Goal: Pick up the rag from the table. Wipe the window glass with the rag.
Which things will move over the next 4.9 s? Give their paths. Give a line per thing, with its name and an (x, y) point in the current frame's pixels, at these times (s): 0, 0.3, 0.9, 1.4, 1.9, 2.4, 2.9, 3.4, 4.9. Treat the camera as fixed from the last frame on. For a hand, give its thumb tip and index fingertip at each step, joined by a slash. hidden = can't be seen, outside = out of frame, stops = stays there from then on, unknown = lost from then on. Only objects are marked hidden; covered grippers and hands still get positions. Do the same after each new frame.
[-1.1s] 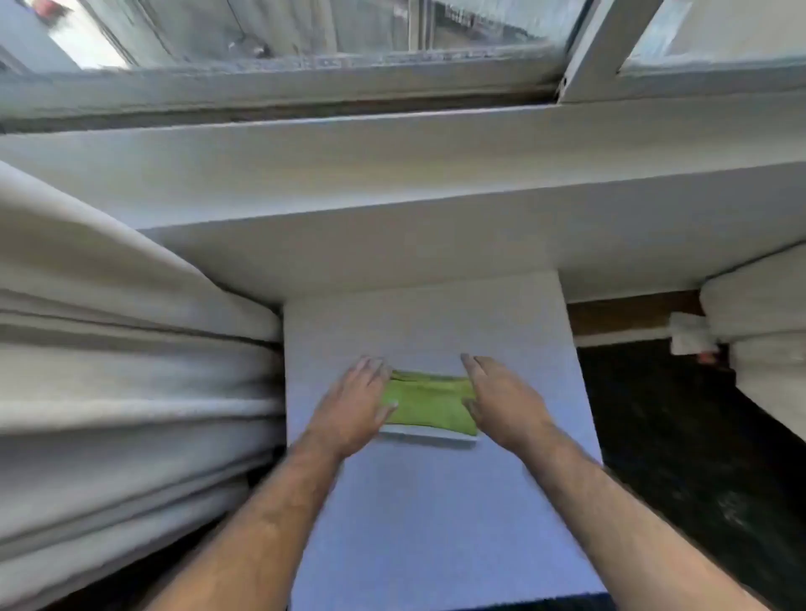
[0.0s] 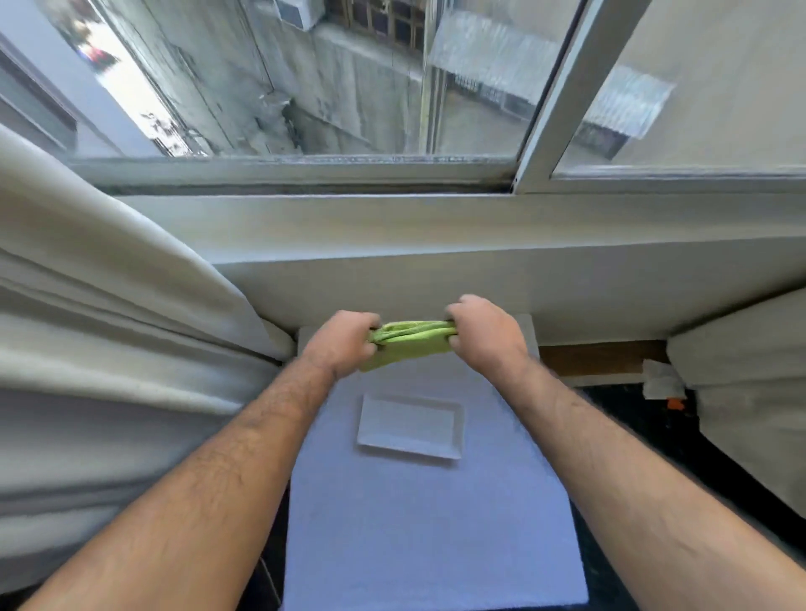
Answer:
folded green rag: (411, 341) (382, 136) hidden hidden hidden hidden hidden hidden hidden
left hand: (371, 347)/(376, 338) (324, 160)/(309, 126) unknown
right hand: (458, 334)/(452, 327) (455, 136)/(462, 119) unknown

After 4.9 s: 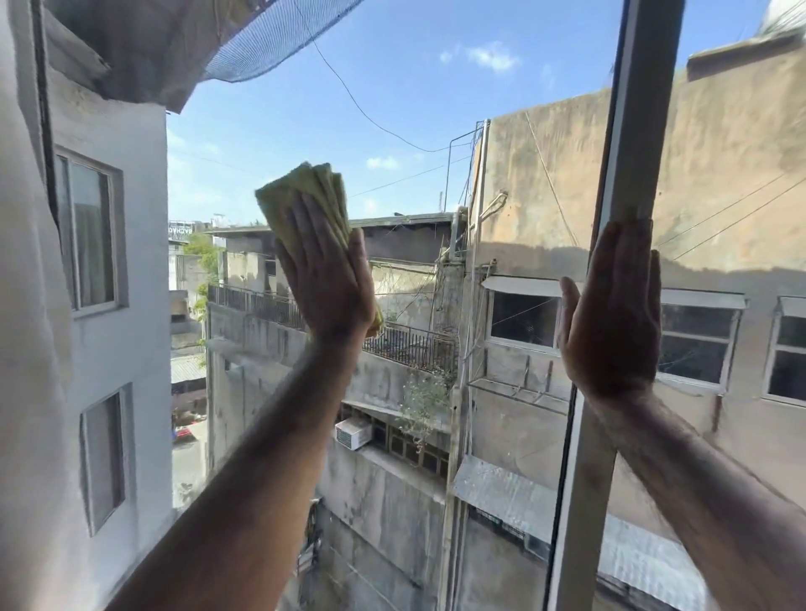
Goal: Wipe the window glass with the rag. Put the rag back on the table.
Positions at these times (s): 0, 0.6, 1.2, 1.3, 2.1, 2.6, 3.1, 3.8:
folded green rag: (317, 233) (284, 231) (383, 289) (381, 290) (417, 312) (417, 524) outside outside
left hand: (350, 228)/(304, 199) (324, 221)/(270, 199) (375, 258)/(379, 225) (359, 252)/(371, 220) (386, 274)/(370, 253) (354, 506)/(358, 498) outside outside
right hand: (579, 274)/(631, 225) (570, 275)/(629, 227) (572, 276)/(628, 228) (569, 275)/(627, 227) (450, 364)/(485, 313) (485, 519)/(484, 514) outside outside

